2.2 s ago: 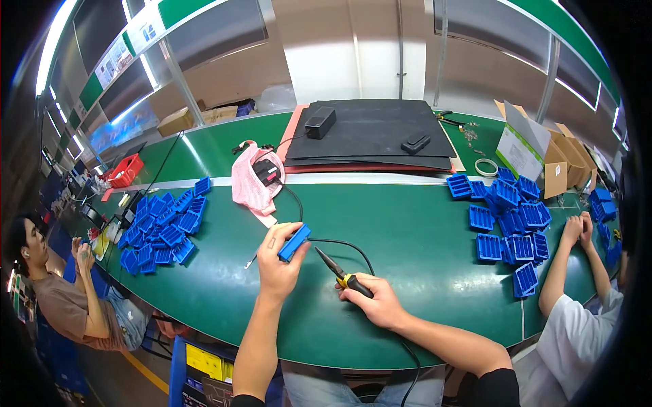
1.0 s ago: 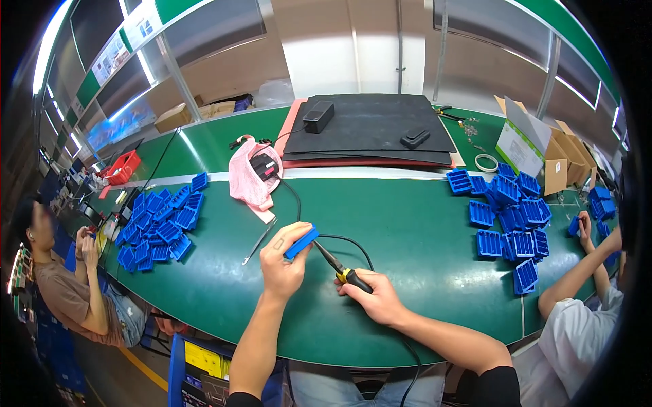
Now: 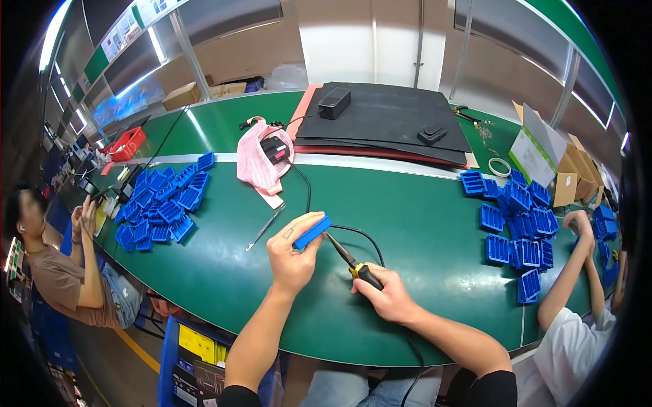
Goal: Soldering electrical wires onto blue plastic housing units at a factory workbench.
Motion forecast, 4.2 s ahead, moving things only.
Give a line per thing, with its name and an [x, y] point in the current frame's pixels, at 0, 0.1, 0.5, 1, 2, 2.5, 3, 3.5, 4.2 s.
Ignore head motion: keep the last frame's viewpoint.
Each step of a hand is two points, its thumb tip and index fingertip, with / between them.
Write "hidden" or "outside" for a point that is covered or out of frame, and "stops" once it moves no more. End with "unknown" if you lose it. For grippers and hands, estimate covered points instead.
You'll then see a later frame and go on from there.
blue plastic battery holder: [312, 233] [313, 231] [315, 229] [317, 230] [307, 231] [298, 217] [298, 224] [298, 229] [317, 233]
left hand: [322, 232]/[322, 216] [322, 233]/[322, 215] [325, 233]/[323, 211] [325, 233]/[325, 214] [318, 234]/[318, 218] [295, 228]/[300, 211] [302, 229]/[295, 224] [311, 232]/[310, 209] [317, 236]/[325, 214]

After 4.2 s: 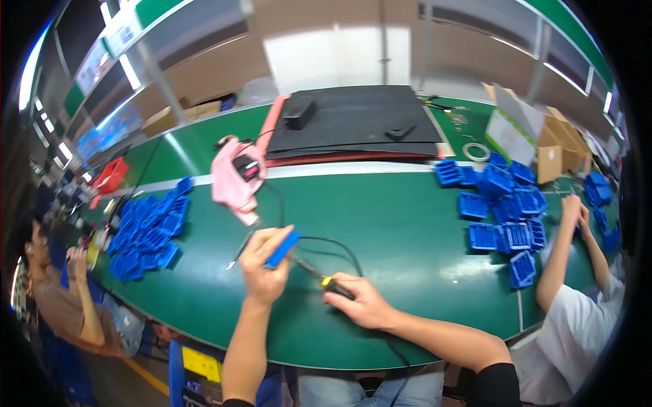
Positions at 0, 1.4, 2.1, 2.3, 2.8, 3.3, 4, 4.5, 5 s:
blue plastic battery holder: [282, 248] [236, 236] [271, 246] [275, 245] [279, 246] [280, 247] [264, 249] [272, 251] [275, 250]
left hand: [283, 251]/[286, 229] [252, 242]/[243, 228] [283, 244]/[272, 222] [287, 243]/[276, 222] [290, 245]/[281, 224] [291, 248]/[284, 225] [278, 244]/[273, 225] [283, 249]/[282, 228] [287, 249]/[283, 230]
right hand: [324, 299]/[324, 298] [294, 305]/[303, 299] [324, 303]/[321, 303] [325, 302]/[321, 300] [324, 302]/[319, 299] [321, 303]/[326, 305] [327, 291]/[323, 288] [326, 291]/[323, 288] [326, 289]/[328, 294]

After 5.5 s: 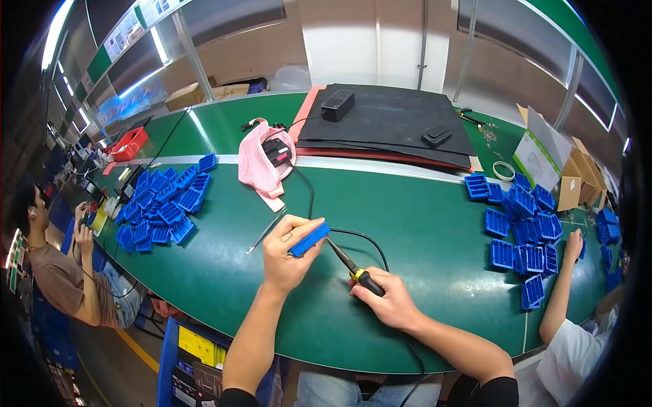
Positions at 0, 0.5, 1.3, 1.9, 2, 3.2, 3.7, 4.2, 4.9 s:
blue plastic battery holder: [309, 240] [314, 231] [409, 335] [426, 338] [427, 339] [440, 330] [432, 326] [439, 327] [466, 333]
yellow and black needle-nose pliers: [360, 275] [416, 228] [429, 240] stops
left hand: [323, 238]/[323, 219] [326, 234]/[323, 219] [411, 340]/[410, 325] [415, 345]/[423, 329] [413, 344]/[424, 329] [422, 339]/[432, 320] [409, 332]/[419, 318] [416, 335]/[429, 320] [438, 350]/[454, 325]
right hand: [357, 289]/[357, 291] [413, 246]/[419, 238] [414, 348]/[418, 327] [418, 347]/[421, 329] [419, 347]/[421, 329] [428, 342]/[434, 323] [419, 335]/[419, 317] [426, 337]/[427, 321] [461, 344]/[462, 325]

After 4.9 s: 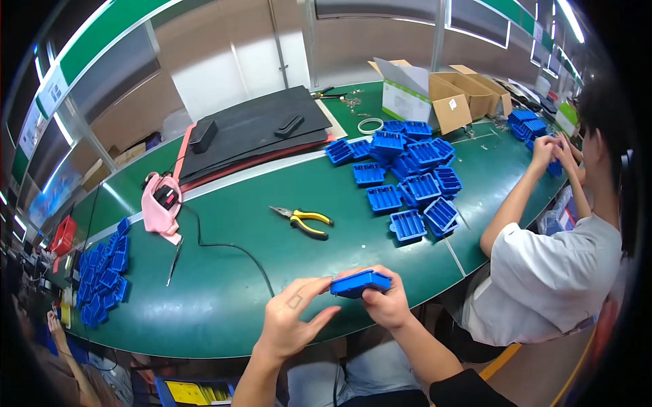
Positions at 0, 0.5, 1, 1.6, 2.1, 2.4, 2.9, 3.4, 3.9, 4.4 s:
blue plastic battery holder: [360, 284] [360, 289] [352, 293] [350, 301] [399, 342] [396, 343] [362, 350] stops
left hand: [338, 310]/[333, 281] [333, 305]/[333, 289] [340, 306]/[338, 286] [337, 311]/[337, 294] [346, 401]/[348, 390] [398, 365]/[390, 346] [362, 358]/[357, 351] [365, 358]/[352, 347] [351, 365]/[355, 351] [354, 364]/[352, 348]
right hand: [361, 296]/[356, 278] [361, 297]/[358, 282] [351, 300]/[347, 289] [346, 313]/[343, 299] [403, 347]/[397, 332] [393, 365]/[393, 345] [375, 349]/[367, 345] [366, 351]/[366, 345] [367, 354]/[364, 347] [369, 348]/[364, 348]

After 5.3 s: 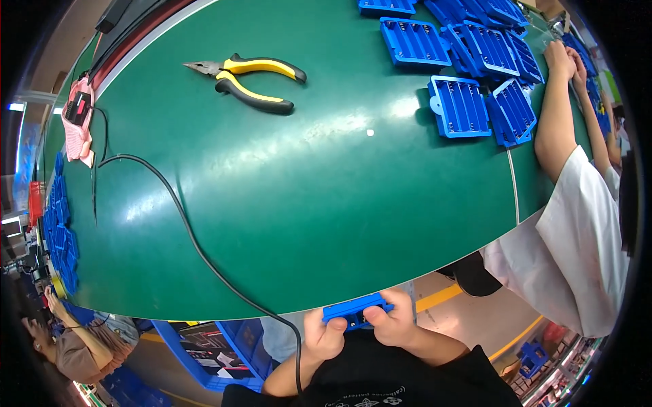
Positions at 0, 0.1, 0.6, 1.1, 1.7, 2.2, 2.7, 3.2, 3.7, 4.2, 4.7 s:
blue plastic battery holder: [358, 309] [357, 309] [357, 312] [359, 326] [361, 342] [363, 316] [379, 312] [363, 300] [353, 292] [359, 313] [357, 313]
left hand: [336, 326]/[349, 295] [338, 325]/[349, 293] [337, 329]/[341, 294] [335, 336]/[345, 311] [333, 344]/[340, 319] [357, 322]/[354, 303] [383, 322]/[372, 294] [367, 308]/[362, 283] [355, 298]/[345, 281] [352, 320]/[338, 294] [355, 306]/[353, 298]
right hand: [360, 311]/[353, 297] [359, 312]/[354, 295] [362, 315]/[354, 299] [361, 322]/[356, 309] [362, 333]/[357, 312] [363, 319]/[367, 304] [394, 322]/[393, 304] [378, 306]/[375, 286] [371, 307]/[351, 273] [363, 317]/[358, 307] [362, 309]/[360, 308]

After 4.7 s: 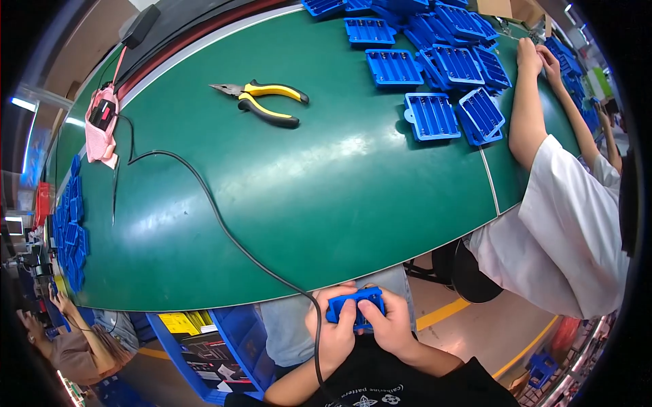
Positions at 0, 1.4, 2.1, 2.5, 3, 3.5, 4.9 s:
blue plastic battery holder: [356, 307] [356, 295] [357, 296] [360, 305] [359, 303] [359, 303] [372, 299]
left hand: [353, 299]/[351, 292] [354, 313]/[338, 278] [350, 308]/[340, 275] [345, 316]/[361, 286] [344, 311]/[361, 291] [347, 308]/[349, 285] [356, 288]/[360, 283]
right hand: [360, 303]/[358, 304] [356, 310]/[353, 271] [361, 311]/[353, 280] [360, 309]/[352, 296] [361, 301]/[355, 297] [360, 301]/[357, 294] [372, 285]/[368, 297]

